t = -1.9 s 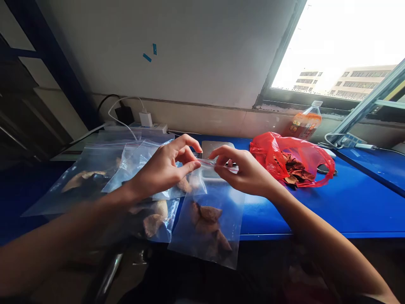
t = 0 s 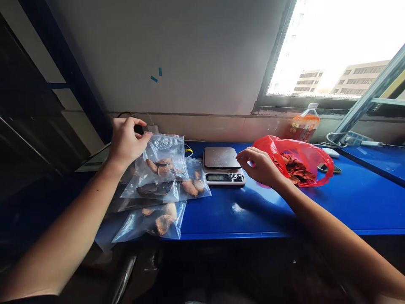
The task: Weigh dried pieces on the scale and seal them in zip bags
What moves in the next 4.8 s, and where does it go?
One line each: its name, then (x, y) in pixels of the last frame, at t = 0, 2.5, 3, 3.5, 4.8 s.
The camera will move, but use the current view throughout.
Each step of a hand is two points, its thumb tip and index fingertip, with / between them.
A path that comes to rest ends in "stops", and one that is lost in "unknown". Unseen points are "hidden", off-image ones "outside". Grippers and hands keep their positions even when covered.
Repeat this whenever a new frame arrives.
small clear zip bag for brown dried pieces: (162, 158) (191, 161) stops
left hand: (152, 128)/(143, 123) (203, 161)/(210, 160) (210, 192)/(219, 181) (219, 169)/(212, 163) unknown

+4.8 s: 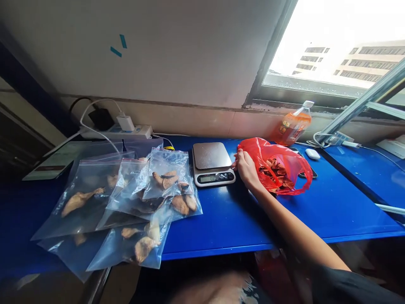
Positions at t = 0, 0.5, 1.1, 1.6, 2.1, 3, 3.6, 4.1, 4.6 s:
small clear zip bag for brown dried pieces: (166, 175) (166, 175) (166, 175) (167, 181) (168, 204) (195, 234) (203, 240) (197, 227) (203, 230)
right hand: (239, 148)/(234, 159) (231, 155)/(232, 160) (238, 149)/(230, 158) (228, 158)/(228, 155) (226, 163)/(224, 159) (215, 195)/(215, 186) (218, 191)/(225, 183) (240, 180)/(244, 194) (232, 213)/(234, 213)

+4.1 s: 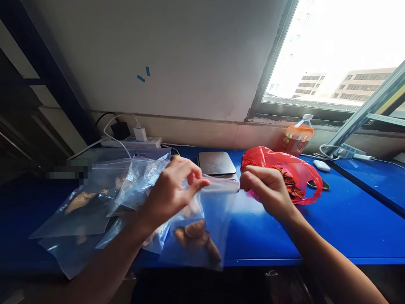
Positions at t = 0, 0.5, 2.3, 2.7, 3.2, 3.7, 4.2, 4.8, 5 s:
small clear zip bag for brown dried pieces: (201, 224) (206, 225) (310, 186) (307, 189) (306, 145) (321, 162) (283, 261) (245, 227) (232, 222)
left hand: (211, 180)/(200, 182) (217, 189)/(200, 188) unknown
right hand: (244, 175)/(249, 193) (235, 202)/(239, 210) (325, 185)/(322, 181) (324, 175)/(312, 173) (312, 132)/(305, 133) (364, 151)/(341, 142) (347, 261)/(334, 238) (284, 232)/(275, 231) (272, 242)/(269, 247)

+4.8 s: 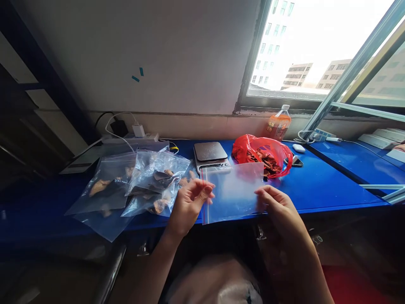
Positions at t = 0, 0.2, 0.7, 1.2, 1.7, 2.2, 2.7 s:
small clear zip bag for brown dried pieces: (233, 193) (222, 190) (229, 225) (201, 234) (200, 234) (211, 223) (234, 214)
left hand: (213, 186)/(213, 189) (196, 179)/(199, 182) (220, 211)/(219, 208) (196, 210)/(198, 218) (200, 217)/(203, 224) (184, 217)/(190, 222) (215, 190)/(218, 196)
right hand: (259, 190)/(255, 193) (250, 196)/(250, 202) (246, 199)/(245, 188) (218, 213)/(207, 204) (212, 217)/(201, 217) (240, 202)/(240, 197) (246, 195)/(247, 180)

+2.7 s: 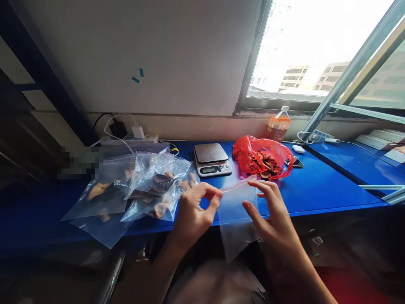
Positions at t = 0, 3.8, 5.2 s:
small clear zip bag for brown dried pieces: (238, 218) (255, 183) (258, 183)
red plastic bag of dried pieces: (262, 158) (262, 158) (249, 151)
left hand: (219, 193)/(221, 199) (149, 190)/(152, 178) (181, 177)/(188, 164)
right hand: (249, 198)/(251, 183) (242, 194)/(237, 179) (222, 153)/(225, 161)

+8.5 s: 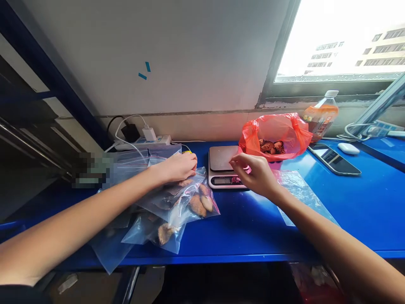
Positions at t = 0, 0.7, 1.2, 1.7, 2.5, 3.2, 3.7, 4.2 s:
clear zip bag for dark dried pieces: (174, 190) (200, 221) (205, 223) (197, 211) (192, 173) (336, 143) (281, 136) (315, 114)
left hand: (193, 171)/(191, 173) (221, 187)/(219, 189) (222, 193)/(222, 194) (207, 174)/(208, 175) (171, 144)/(174, 146) (191, 177)/(200, 175) (205, 194)/(212, 193) (211, 194)/(217, 178)
right hand: (233, 164)/(231, 168) (222, 189)/(221, 178) (230, 187)/(231, 181) (214, 195)/(229, 200) (214, 193)/(210, 182) (346, 160)/(363, 156) (299, 119)/(299, 121) (395, 109)/(364, 101)

